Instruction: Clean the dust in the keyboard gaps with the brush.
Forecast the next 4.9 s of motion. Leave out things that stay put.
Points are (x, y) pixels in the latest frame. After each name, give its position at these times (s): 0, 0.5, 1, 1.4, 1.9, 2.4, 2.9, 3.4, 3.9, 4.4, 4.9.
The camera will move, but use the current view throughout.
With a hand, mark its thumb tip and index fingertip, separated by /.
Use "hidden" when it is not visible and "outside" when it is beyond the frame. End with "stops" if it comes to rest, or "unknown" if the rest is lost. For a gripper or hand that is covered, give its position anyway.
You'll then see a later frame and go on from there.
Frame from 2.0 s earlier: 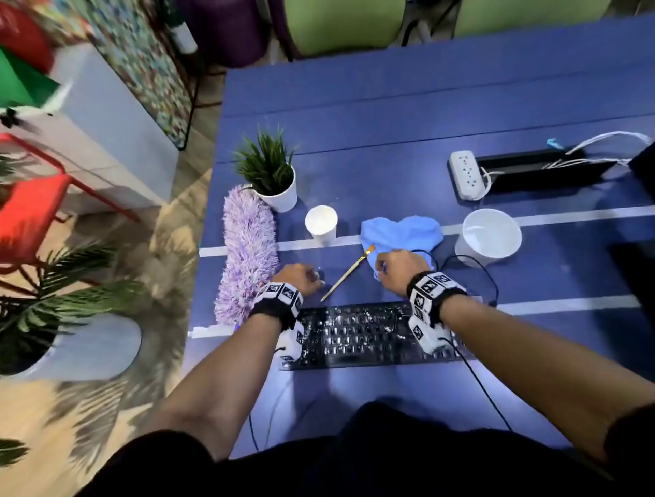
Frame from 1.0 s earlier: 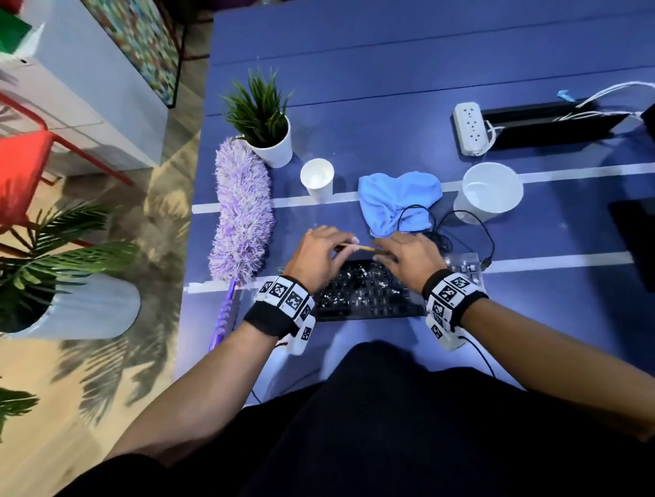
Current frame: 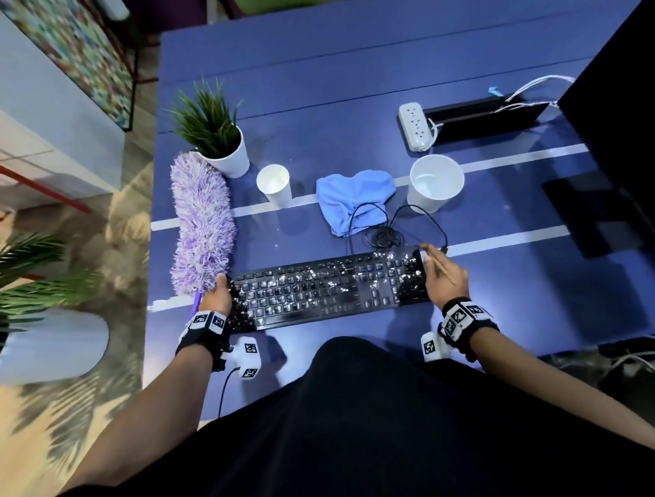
small wooden paintbrush: (441, 267) (441, 259) (412, 249) (407, 250) (416, 251) (416, 250) (421, 259) (413, 269) (429, 255) (422, 260) (439, 258)
black wired keyboard: (327, 289) (316, 287) (313, 280) (310, 276) stops
left hand: (222, 274)/(219, 295) (220, 270)/(226, 285) (219, 264)/(222, 272) (216, 263)/(220, 271) stops
right hand: (426, 255)/(424, 247) (417, 253)/(415, 252) (396, 249)/(395, 246) (394, 247)/(393, 245) (396, 250)/(398, 253) (403, 247)/(403, 255) (405, 260)/(404, 265) (404, 274)/(401, 279) (414, 253)/(411, 259) (407, 258)/(406, 264) (423, 255)/(422, 263)

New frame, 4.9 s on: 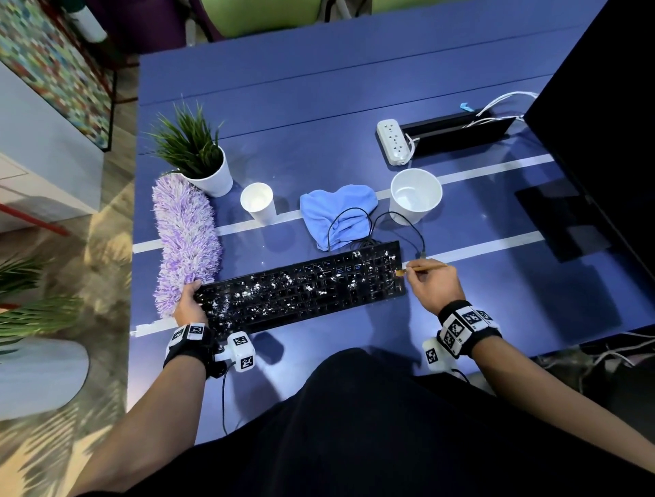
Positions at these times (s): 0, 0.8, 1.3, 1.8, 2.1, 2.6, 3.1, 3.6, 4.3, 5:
small wooden paintbrush: (423, 268) (417, 274) (419, 279) (414, 286) (408, 286) (400, 279) (395, 281) (386, 289) (383, 287) (395, 269)
right hand: (407, 267)/(406, 274) (404, 274)/(403, 282) (402, 279)/(400, 281) (399, 288)/(398, 294) (388, 289)/(385, 288) (385, 280)/(382, 278) (381, 280)/(379, 280) (377, 291)/(376, 298) (373, 290)/(372, 293) (381, 269)/(377, 265)

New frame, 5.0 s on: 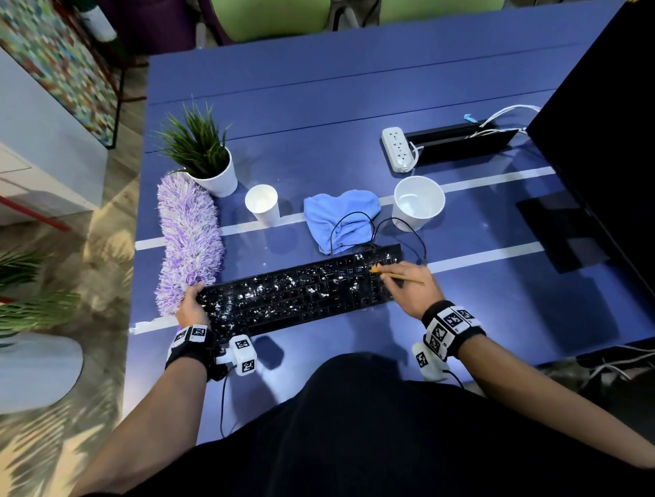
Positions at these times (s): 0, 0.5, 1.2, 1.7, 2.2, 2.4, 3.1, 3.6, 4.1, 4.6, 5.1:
small wooden paintbrush: (397, 275) (423, 269) (411, 263) (408, 264) (402, 264) (415, 259) (418, 263) (428, 265) (432, 257) (418, 254) (399, 261)
right hand: (383, 274)/(379, 270) (411, 266)/(408, 264) (395, 262)/(391, 261) (392, 265)/(390, 263) (385, 264)/(380, 262) (396, 254)/(392, 251) (404, 262)/(401, 264) (411, 260)/(407, 258) (414, 252)/(410, 249) (403, 252)/(399, 249) (384, 259)/(380, 258)

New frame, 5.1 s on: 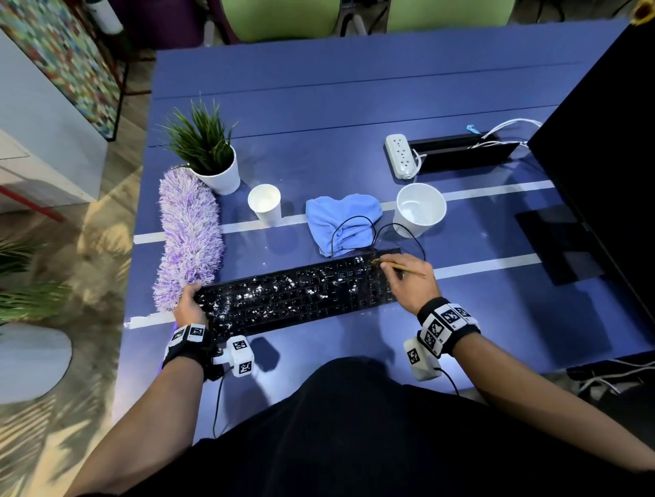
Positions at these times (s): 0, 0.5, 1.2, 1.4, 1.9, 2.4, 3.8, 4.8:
small wooden paintbrush: (399, 266) (393, 268) (383, 264) (382, 262) (385, 274) (399, 263) (377, 276) (377, 286)
right hand: (384, 264)/(380, 262) (380, 264)/(382, 280) (369, 262)/(366, 259) (366, 262)/(362, 260) (374, 273)/(372, 281) (387, 261)/(385, 266) (365, 276)/(362, 277) (370, 286)/(368, 292)

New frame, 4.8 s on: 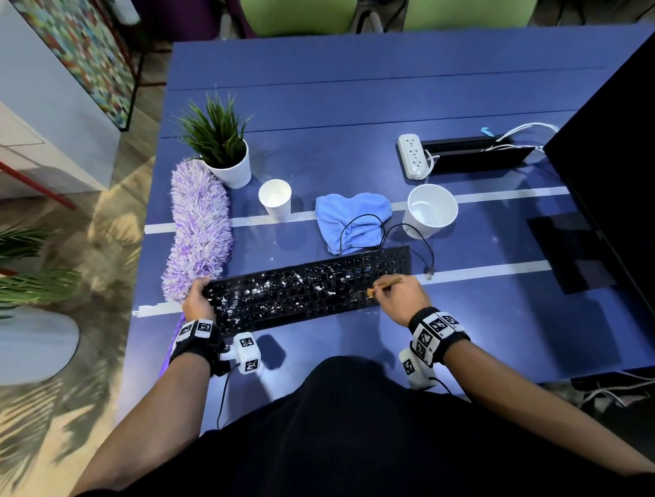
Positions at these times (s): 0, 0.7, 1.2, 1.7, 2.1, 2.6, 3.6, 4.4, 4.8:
small wooden paintbrush: (385, 286) (388, 289) (380, 287) (372, 283) (385, 284) (390, 287) (368, 283) (365, 275) (363, 285)
right hand: (378, 285)/(375, 291) (381, 289)/(381, 302) (367, 289)/(364, 292) (362, 284)/(360, 287) (375, 284)/(372, 289) (384, 289)/(382, 302) (357, 282)/(353, 291) (353, 273)/(351, 279) (354, 285)/(357, 301)

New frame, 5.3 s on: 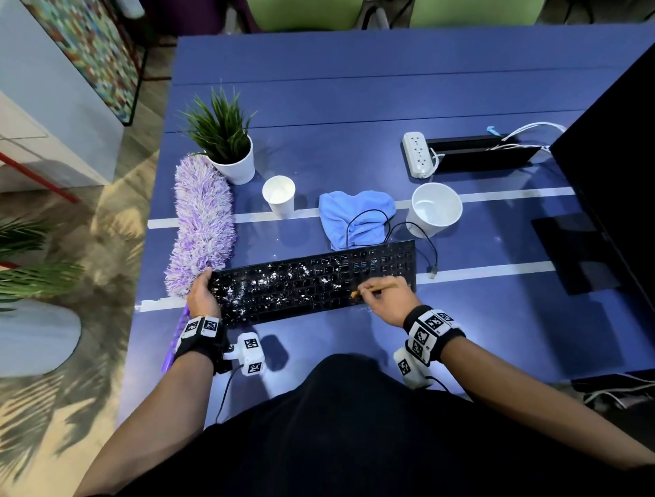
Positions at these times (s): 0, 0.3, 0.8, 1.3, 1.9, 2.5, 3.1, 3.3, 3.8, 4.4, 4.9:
small wooden paintbrush: (375, 288) (388, 282) (403, 262) (402, 262) (380, 283) (406, 274) (392, 275) (366, 284) (355, 288) (384, 278) (376, 287)
left hand: (205, 268)/(216, 271) (207, 274)/(212, 273) (208, 273)/(210, 269) (211, 267)/(214, 266) (221, 261)/(224, 274) (226, 264)/(227, 278) (228, 265)/(229, 277) stops
right hand: (365, 288)/(360, 291) (380, 280)/(376, 288) (391, 258)/(386, 261) (391, 258)/(387, 259) (371, 281)/(366, 285) (395, 272)/(390, 270) (377, 273)/(374, 271) (356, 286)/(354, 291) (343, 289)/(340, 292) (371, 274)/(369, 274) (368, 285)/(365, 289)

